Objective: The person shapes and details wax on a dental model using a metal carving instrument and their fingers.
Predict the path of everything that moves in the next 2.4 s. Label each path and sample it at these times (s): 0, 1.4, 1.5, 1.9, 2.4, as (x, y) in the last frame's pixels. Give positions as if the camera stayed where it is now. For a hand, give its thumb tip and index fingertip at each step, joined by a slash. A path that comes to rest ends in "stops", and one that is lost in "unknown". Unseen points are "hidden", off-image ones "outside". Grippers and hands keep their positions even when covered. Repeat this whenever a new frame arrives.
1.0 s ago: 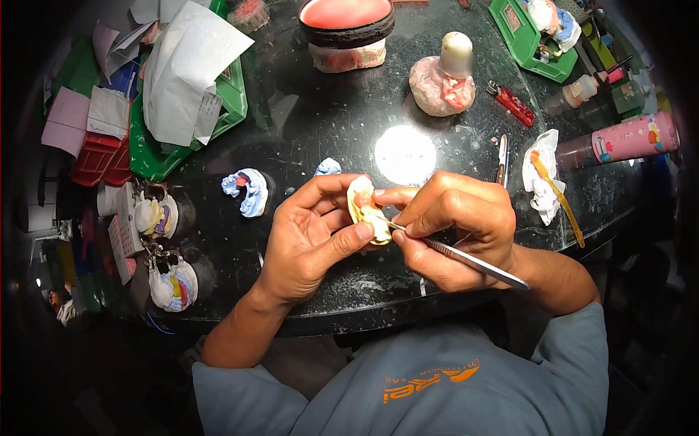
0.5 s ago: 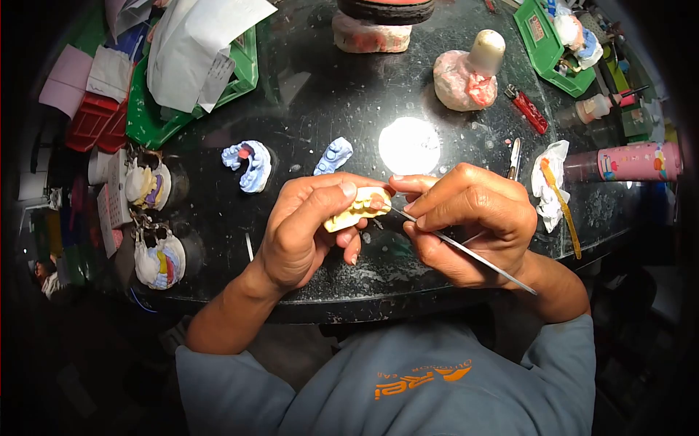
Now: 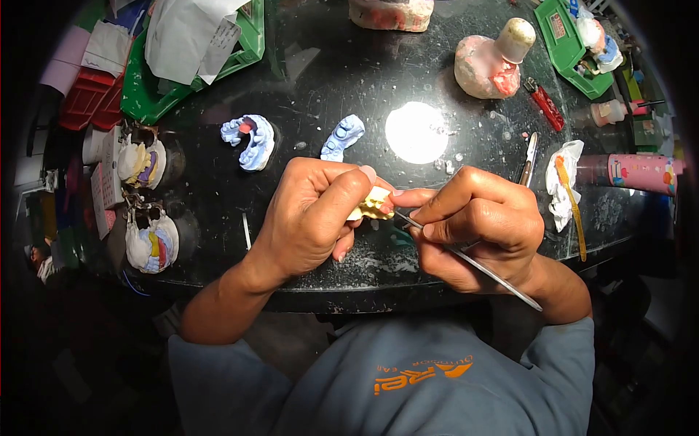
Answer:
metal wax carving instrument: (467, 259) (462, 264) (462, 266) (462, 264) (483, 248)
left hand: (366, 167)/(391, 209) (370, 173)/(390, 205) (370, 172)/(390, 204) (371, 173)/(391, 202) (369, 165)/(398, 172)
right hand: (418, 237)/(432, 233) (418, 229)/(426, 234) (418, 229)/(426, 234) (410, 233)/(434, 238) (436, 212)/(453, 221)

